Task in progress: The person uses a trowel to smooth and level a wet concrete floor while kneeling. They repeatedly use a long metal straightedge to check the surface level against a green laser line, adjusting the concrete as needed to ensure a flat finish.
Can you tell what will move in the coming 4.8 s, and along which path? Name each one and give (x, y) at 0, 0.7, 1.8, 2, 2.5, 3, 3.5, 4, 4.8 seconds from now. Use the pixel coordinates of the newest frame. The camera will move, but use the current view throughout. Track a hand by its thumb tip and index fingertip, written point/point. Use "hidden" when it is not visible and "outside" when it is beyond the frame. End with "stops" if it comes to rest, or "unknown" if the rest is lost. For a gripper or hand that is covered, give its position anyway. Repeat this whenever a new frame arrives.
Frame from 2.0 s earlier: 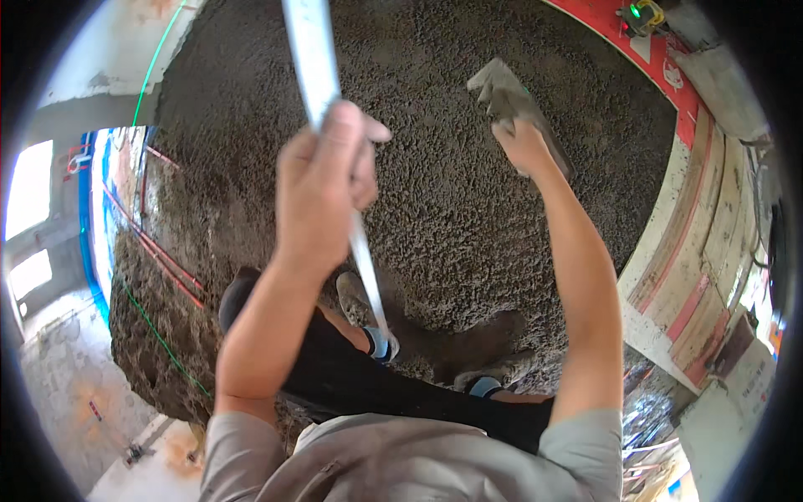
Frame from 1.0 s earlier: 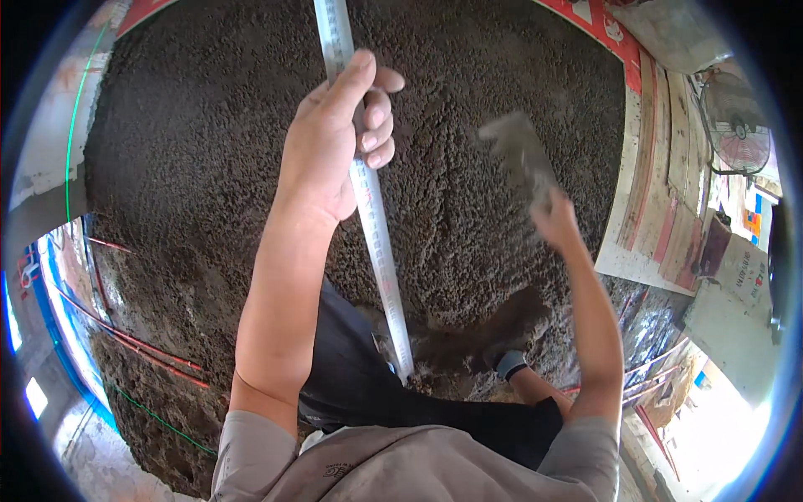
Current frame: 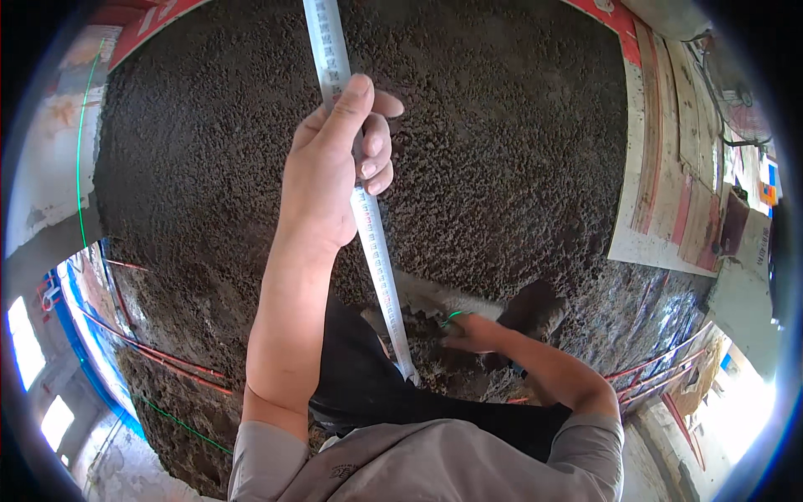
notched metal trowel: (442, 310) (540, 151) (475, 276) (565, 292) (433, 192) (591, 270) (555, 280) (488, 319) (561, 283)
long steel ruler: (351, 151) (406, 132) (478, 148) (491, 154) (472, 138) (479, 144) (456, 146) (489, 152) (474, 146)
left hand: (357, 81)/(392, 110) (423, 77)/(446, 110) (508, 99)/(514, 128) (519, 108)/(524, 137) (498, 97)/(496, 122) (503, 99)/(508, 128) (485, 101)/(486, 127) (518, 108)/(518, 135) (503, 99)/(506, 130)
right hand: (447, 344)/(453, 333) (521, 167)/(524, 176) (452, 302)/(461, 305) (547, 292)/(544, 301) (411, 208)/(419, 208) (580, 266)/(579, 272) (560, 282)/(555, 287) (486, 320)/(484, 327) (574, 275)/(567, 287)

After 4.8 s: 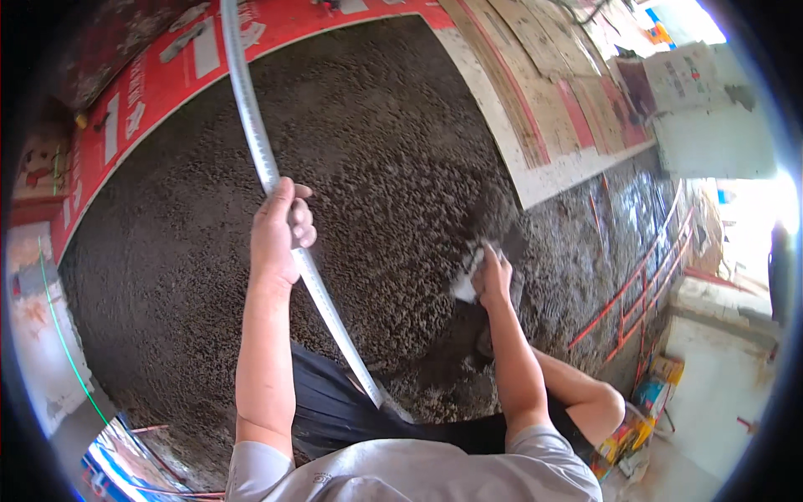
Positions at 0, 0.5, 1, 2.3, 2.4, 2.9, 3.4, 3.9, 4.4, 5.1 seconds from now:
notched metal trowel: (482, 261) (441, 341) (458, 330) (381, 89) (382, 73) (396, 73) (362, 54) (352, 66) (380, 45) (443, 45)
long steel ruler: (289, 226) (298, 219) (297, 218) outside outside outside outside outside outside outside
left hand: (286, 179)/(306, 196) (296, 174)/(315, 187) (302, 175)/(318, 190) outside/(245, 490) outside/(259, 496) outside/(278, 501) outside/(278, 493) outside/(289, 501) outside/(286, 489) outside
right hand: (489, 247)/(489, 261) (449, 336)/(448, 343) (465, 317)/(463, 326) (392, 107)/(396, 99) (388, 90)/(395, 83) (405, 62)/(401, 76) (354, 66)/(366, 64) (349, 52)/(350, 66) (373, 51)/(377, 54) (449, 38)/(452, 42)

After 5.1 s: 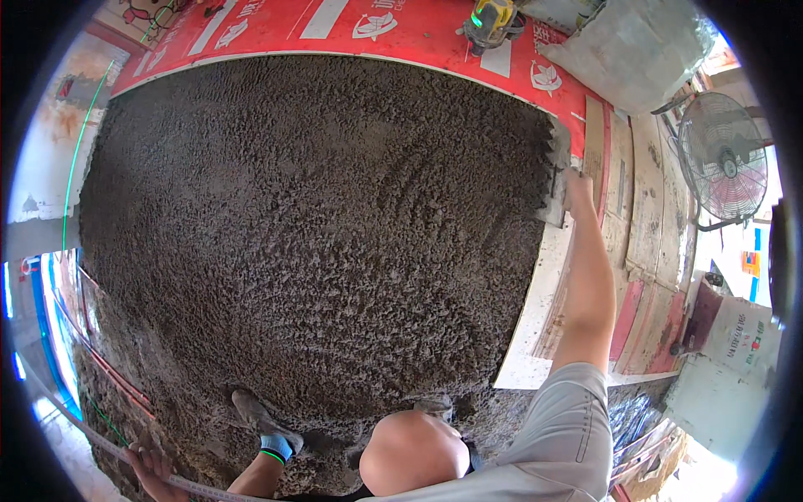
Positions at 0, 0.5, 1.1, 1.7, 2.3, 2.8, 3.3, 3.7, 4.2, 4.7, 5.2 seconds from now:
notched metal trowel: (556, 172) (536, 160) (531, 152) (476, 131) (343, 111) (413, 136) (540, 153) (419, 187) (421, 255) (384, 285) (370, 420)
long steel ruler: (144, 467) (142, 470) (144, 473) hidden hidden hidden hidden (154, 501) outside (132, 466) (135, 396)
left hand: (126, 449)/(132, 443) (126, 452)/(130, 445) (136, 479)/(150, 476) (190, 397)/(204, 393) (191, 400)/(203, 394) (198, 394)/(211, 389) (150, 458)/(157, 449) (131, 493)/(146, 493) (120, 486)/(115, 466) (90, 442)/(100, 441) (96, 353)/(116, 356)
right hand: (566, 169)/(567, 175) (541, 162)/(544, 168) (531, 151)/(535, 155) (479, 125)/(481, 129) (334, 103)/(340, 108) (403, 145)/(416, 143) (550, 150)/(551, 157) (444, 195)/(444, 196) (443, 261)/(453, 259) (415, 294)/(423, 291) (388, 416)/(387, 408)

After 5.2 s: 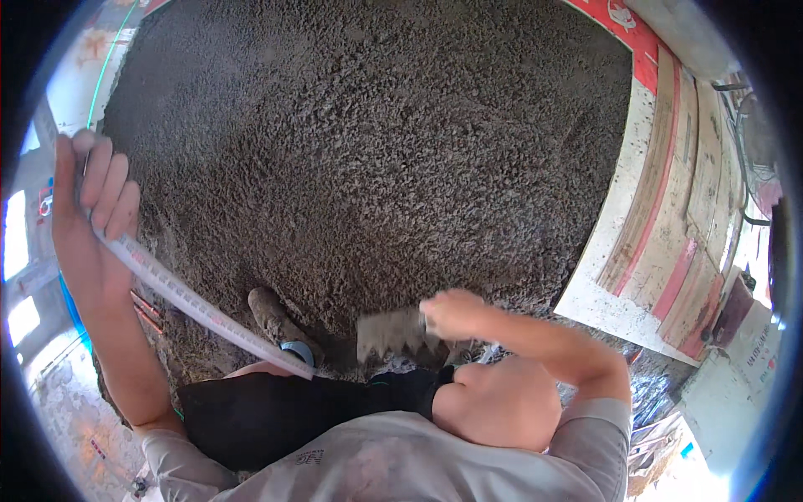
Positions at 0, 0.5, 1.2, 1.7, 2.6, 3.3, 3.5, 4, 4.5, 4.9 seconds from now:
notched metal trowel: (412, 331) (426, 317) stops
long steel ruler: (98, 223) (440, 60) (633, 225) (626, 204) (636, 190) (638, 204) (683, 301) (663, 310) (664, 263) (671, 239)
left hand: (67, 150)/(90, 146) outside/(505, 53) (445, 174)/(439, 189) (453, 184)/(444, 200) (473, 186)/(460, 199) (458, 186)/(446, 194) (447, 171)/(446, 184) (419, 150)/(413, 166) (405, 153)/(402, 167) (405, 154)/(401, 172)
right hand: (436, 327)/(435, 318) (445, 212)/(430, 206) (605, 279)/(605, 286) (605, 264)/(612, 265) (613, 256)/(617, 270) (625, 251)/(628, 253) (669, 299)/(660, 302) (660, 304)/(657, 293) (651, 233)/(647, 228) (657, 221)/(657, 204)

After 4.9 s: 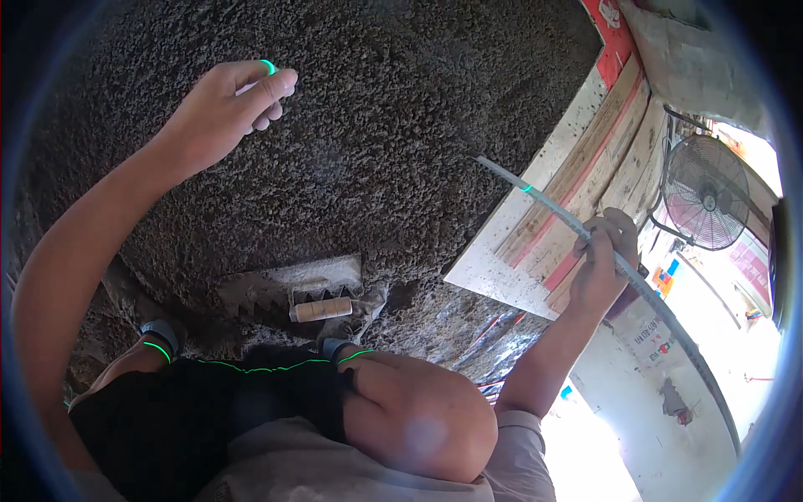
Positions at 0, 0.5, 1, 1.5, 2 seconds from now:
notched metal trowel: (299, 289) (299, 289) (299, 289) (335, 257) (327, 244)
right hand: (602, 230)/(605, 213) (589, 241)/(594, 222) (291, 269)/(292, 184) (332, 321)/(346, 311) (299, 253)/(317, 248)

